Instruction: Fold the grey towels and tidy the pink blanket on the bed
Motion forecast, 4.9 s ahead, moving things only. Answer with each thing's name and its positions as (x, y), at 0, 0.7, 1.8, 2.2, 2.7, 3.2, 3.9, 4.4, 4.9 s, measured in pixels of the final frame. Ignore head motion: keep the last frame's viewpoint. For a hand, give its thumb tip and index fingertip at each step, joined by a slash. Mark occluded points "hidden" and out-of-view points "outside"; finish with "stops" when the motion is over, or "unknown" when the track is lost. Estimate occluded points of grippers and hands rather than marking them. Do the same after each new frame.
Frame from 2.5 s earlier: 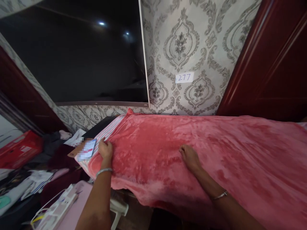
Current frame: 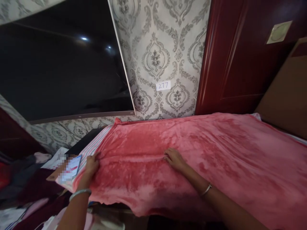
pink fleece blanket: (192, 160) (194, 162) (174, 156) (179, 158) (182, 157) (183, 156) (181, 152) (182, 151) (182, 149)
left hand: (95, 159)/(99, 154) (86, 157)/(89, 159) (160, 155)/(161, 157) (160, 155)/(161, 157) (159, 155)/(160, 159) (157, 155)/(158, 158) (203, 160)/(203, 153) (208, 158)/(210, 161) (209, 158)/(211, 160)
right hand: (165, 156)/(165, 157) (169, 156)/(166, 158) (206, 150)/(203, 152) (214, 155)/(212, 152) (223, 152)/(221, 156) (228, 151)/(223, 152) (223, 150)/(219, 151) (287, 154)/(274, 148) (299, 157)/(290, 156)

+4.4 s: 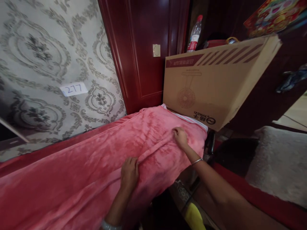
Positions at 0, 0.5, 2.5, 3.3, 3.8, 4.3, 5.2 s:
pink fleece blanket: (113, 167) (113, 165) (123, 153) (122, 154) (121, 155) (121, 156) (119, 160)
left hand: (136, 162)/(138, 162) (135, 161)/(138, 162) (131, 160)/(134, 162) (131, 160)/(134, 161) (130, 164)/(133, 163) (129, 164)/(132, 164) (131, 163)/(134, 163)
right hand: (175, 132)/(170, 130) (180, 131)/(177, 131) unknown

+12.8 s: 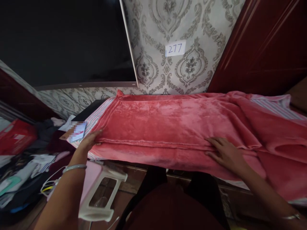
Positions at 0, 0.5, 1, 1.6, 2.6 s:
pink fleece blanket: (197, 131) (193, 132) (190, 130) (189, 131) (182, 131)
left hand: (104, 131)/(104, 131) (94, 129)/(92, 128) (101, 133)/(100, 130) (135, 143)/(138, 140) (120, 139)/(114, 131)
right hand: (207, 148)/(204, 140) (209, 149)/(200, 145) (194, 152)/(190, 147) (173, 145)/(168, 144) (157, 151)/(150, 143)

